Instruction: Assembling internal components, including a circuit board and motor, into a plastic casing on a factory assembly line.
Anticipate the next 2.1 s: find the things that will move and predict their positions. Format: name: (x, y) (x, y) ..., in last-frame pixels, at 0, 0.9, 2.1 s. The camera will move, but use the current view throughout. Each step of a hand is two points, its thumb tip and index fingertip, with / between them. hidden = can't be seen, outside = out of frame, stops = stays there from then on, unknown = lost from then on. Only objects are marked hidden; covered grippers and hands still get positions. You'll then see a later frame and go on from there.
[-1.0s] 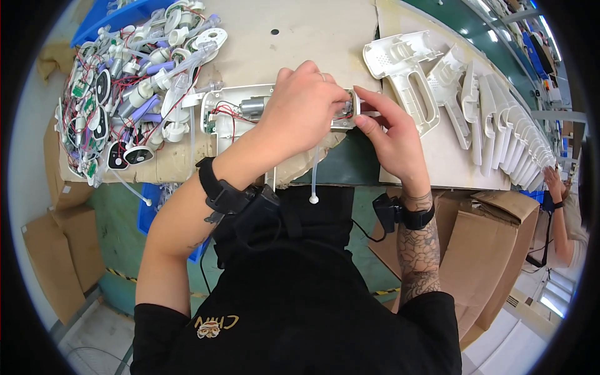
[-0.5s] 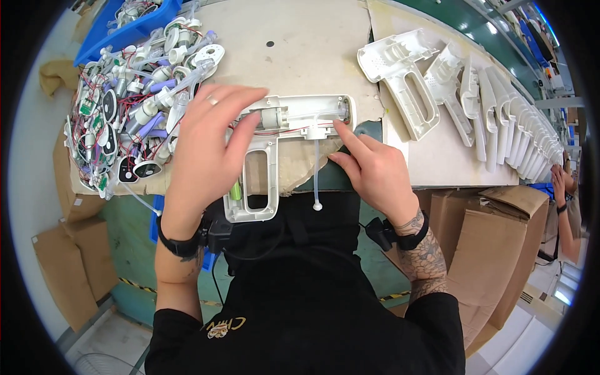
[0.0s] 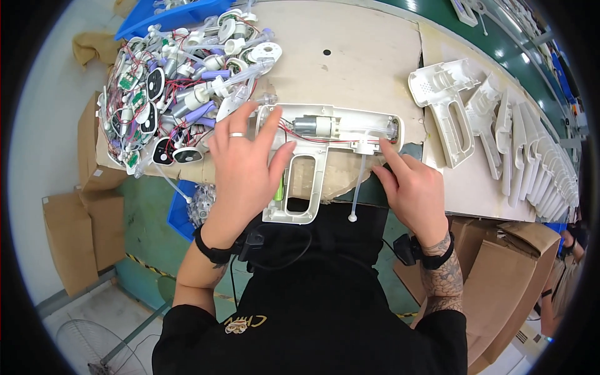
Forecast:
white plastic water gun casing with motor, wires and green battery: (317, 143) (319, 143) outside
left hand: (285, 146)/(276, 112) (280, 192)/(262, 162) (285, 183)/(287, 168)
right hand: (378, 169)/(383, 143) (324, 239)/(320, 204) (381, 4)/outside

